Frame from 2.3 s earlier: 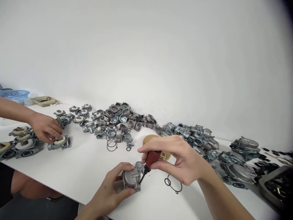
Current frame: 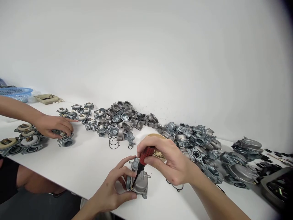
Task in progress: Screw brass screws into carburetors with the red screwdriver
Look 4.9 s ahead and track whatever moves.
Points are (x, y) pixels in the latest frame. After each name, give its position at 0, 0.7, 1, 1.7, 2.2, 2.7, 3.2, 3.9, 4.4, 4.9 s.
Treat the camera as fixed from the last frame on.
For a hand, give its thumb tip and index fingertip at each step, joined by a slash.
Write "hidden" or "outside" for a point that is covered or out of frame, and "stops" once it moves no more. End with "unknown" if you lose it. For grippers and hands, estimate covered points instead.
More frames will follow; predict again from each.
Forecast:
red-handled screwdriver: (142, 163) (141, 165) (139, 168) (143, 165) (144, 164) (144, 153) (141, 145) stops
left hand: (136, 195)/(135, 178) (137, 194)/(136, 179) (139, 195)/(138, 176) (134, 189)/(139, 177) (133, 189)/(140, 178) (131, 187)/(138, 172) (134, 189)/(139, 170) stops
right hand: (146, 156)/(138, 155) (143, 165)/(130, 145) (140, 168)/(127, 155) (140, 166)/(133, 151) (143, 163)/(133, 150) (141, 149)/(138, 133) (139, 136)/(136, 125) (144, 136)/(137, 124) (141, 134)/(137, 125) (140, 133)/(137, 126)

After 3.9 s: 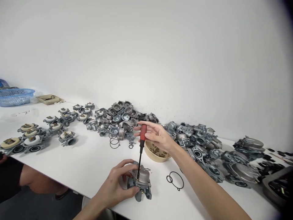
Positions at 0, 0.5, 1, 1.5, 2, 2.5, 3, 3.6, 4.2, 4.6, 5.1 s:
red-handled screwdriver: (142, 144) (143, 144) (141, 143) (143, 143) (170, 131) (159, 150) (150, 165) stops
assembled gray carburetor: (141, 181) (141, 181) (141, 181) (140, 182) (139, 181) (141, 182) (137, 178) (188, 126) (193, 124) (192, 126) (188, 126)
left hand: (135, 187)/(140, 168) (135, 187)/(139, 169) (135, 188)/(139, 169) (136, 189)/(139, 169) (134, 185)/(139, 169) (130, 189)/(141, 189) (129, 181)/(140, 181) (129, 177)/(134, 166) (128, 178)/(136, 171) stops
right hand: (144, 135)/(137, 124) (141, 133)/(137, 124) (140, 132)/(137, 125) (140, 134)/(140, 129) (163, 134)/(160, 122) (154, 172)/(142, 172) (149, 205)/(131, 160) (177, 131)/(180, 114) (189, 123)/(189, 118) (188, 125)/(189, 121) (186, 125)/(186, 122)

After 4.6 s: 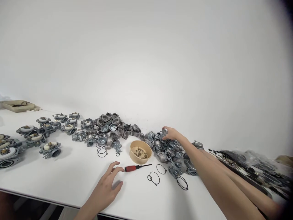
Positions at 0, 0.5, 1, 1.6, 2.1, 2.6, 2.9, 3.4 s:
assembled gray carburetor: (164, 134) (162, 134) (164, 134) (166, 134) (167, 135) (168, 137) stops
right hand: (162, 134)/(162, 131) (161, 134)/(161, 132) (163, 135)/(163, 132) (165, 134)/(166, 132) (166, 133)/(167, 131) stops

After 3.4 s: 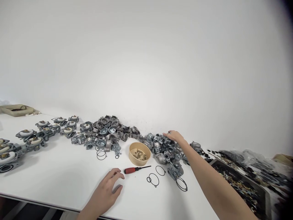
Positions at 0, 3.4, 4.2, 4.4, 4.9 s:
carburetor body with white float: (8, 161) hidden hidden hidden (96, 168)
carburetor body with yellowish float: hidden (18, 148) (64, 154) (73, 155) (89, 158)
right hand: (165, 134)/(168, 132) (129, 176)/(123, 173) stops

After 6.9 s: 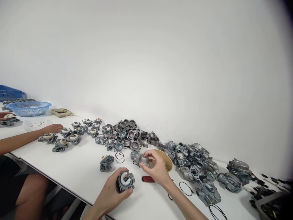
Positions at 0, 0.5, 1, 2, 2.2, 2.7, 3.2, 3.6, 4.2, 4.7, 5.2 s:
carburetor body with white float: (125, 182) (129, 183) (128, 187) (131, 188) (130, 189) (130, 190) (132, 189) (132, 189) (141, 182) stops
gray metal float bowl cover: (142, 160) (147, 166) (149, 165) (141, 173) (136, 175) (132, 181) (133, 182) (132, 183) (143, 176) (143, 177) (143, 178)
small brass screw: hidden hidden hidden hidden hidden hidden hidden hidden hidden (156, 165) (150, 162)
left hand: (129, 189)/(128, 172) (128, 194)/(129, 174) (124, 186)/(126, 169) (135, 193)/(130, 177) (136, 194)/(129, 175) (135, 197)/(128, 169) (133, 194)/(129, 169) (128, 190)/(127, 169) (143, 184)/(135, 166) (142, 186)/(137, 166) (143, 188)/(137, 165)
right hand: (141, 162)/(144, 158) (145, 168)/(150, 165) (147, 167)/(152, 164) (137, 175)/(141, 171) (133, 180)/(136, 172) (142, 178)/(139, 172) (160, 161)/(156, 163) (157, 167)/(156, 167) (159, 166)/(157, 166) (159, 167)/(157, 168) (152, 161)/(149, 164)

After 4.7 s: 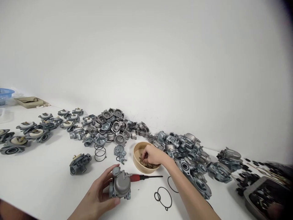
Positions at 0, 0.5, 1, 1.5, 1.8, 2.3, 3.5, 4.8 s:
gray metal float bowl cover: (122, 182) (122, 183) (120, 182) (120, 181) (121, 184) (123, 184) (124, 186) (125, 187)
small brass screw: (142, 159) (132, 162) hidden hidden hidden hidden hidden hidden
left hand: (119, 195)/(117, 165) (120, 197)/(118, 164) (121, 197)/(123, 166) (118, 199)/(120, 166) (116, 197)/(117, 167) (114, 187)/(118, 167) (114, 182)/(121, 171) (114, 182)/(122, 171)
right hand: (146, 162)/(144, 163) (134, 161)/(129, 165) (114, 193)/(112, 197) (112, 198)/(114, 197) (125, 193)/(110, 194) (148, 146)/(144, 144) (146, 160)/(144, 161) (152, 144)/(151, 144)

